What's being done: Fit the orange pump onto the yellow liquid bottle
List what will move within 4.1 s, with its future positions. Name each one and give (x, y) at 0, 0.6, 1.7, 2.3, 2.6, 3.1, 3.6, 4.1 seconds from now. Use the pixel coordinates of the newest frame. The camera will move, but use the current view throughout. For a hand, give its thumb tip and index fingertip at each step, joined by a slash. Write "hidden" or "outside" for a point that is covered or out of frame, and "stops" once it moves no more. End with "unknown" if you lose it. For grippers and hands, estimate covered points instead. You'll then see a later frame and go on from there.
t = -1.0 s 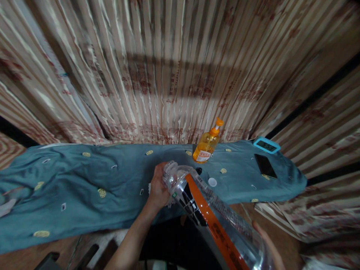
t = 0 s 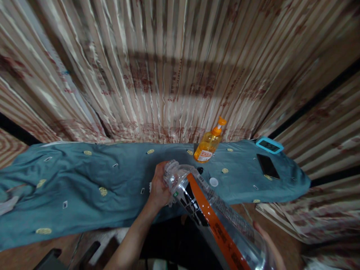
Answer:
right hand: (245, 220)/(237, 211) (243, 221)/(241, 201) (230, 219)/(235, 192) (244, 230)/(243, 210) (244, 224)/(245, 206) (245, 226)/(241, 214) (250, 231)/(244, 221) (250, 222)/(250, 227)

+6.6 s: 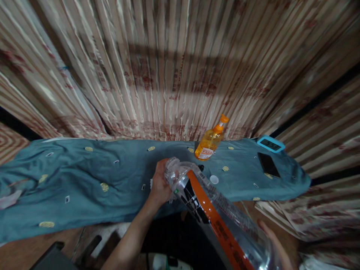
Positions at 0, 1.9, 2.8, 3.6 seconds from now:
right hand: (245, 230)/(243, 215) (249, 233)/(245, 220) (249, 235)/(249, 219) (250, 218)/(252, 227)

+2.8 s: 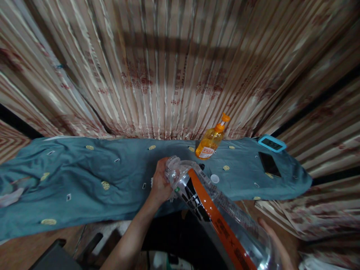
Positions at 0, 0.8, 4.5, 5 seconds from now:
right hand: (250, 234)/(249, 217) (251, 217)/(253, 225) (253, 225)/(245, 218) (254, 218)/(250, 211)

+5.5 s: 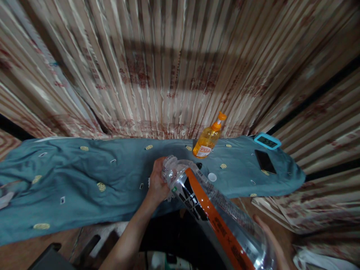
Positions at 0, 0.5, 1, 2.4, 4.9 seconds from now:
right hand: (253, 220)/(252, 215) (254, 221)/(249, 217) (251, 223)/(247, 221) (248, 220)/(236, 227) unknown

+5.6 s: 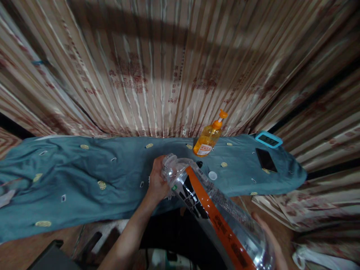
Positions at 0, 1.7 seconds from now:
right hand: (255, 229)/(255, 216) (248, 214)/(237, 219)

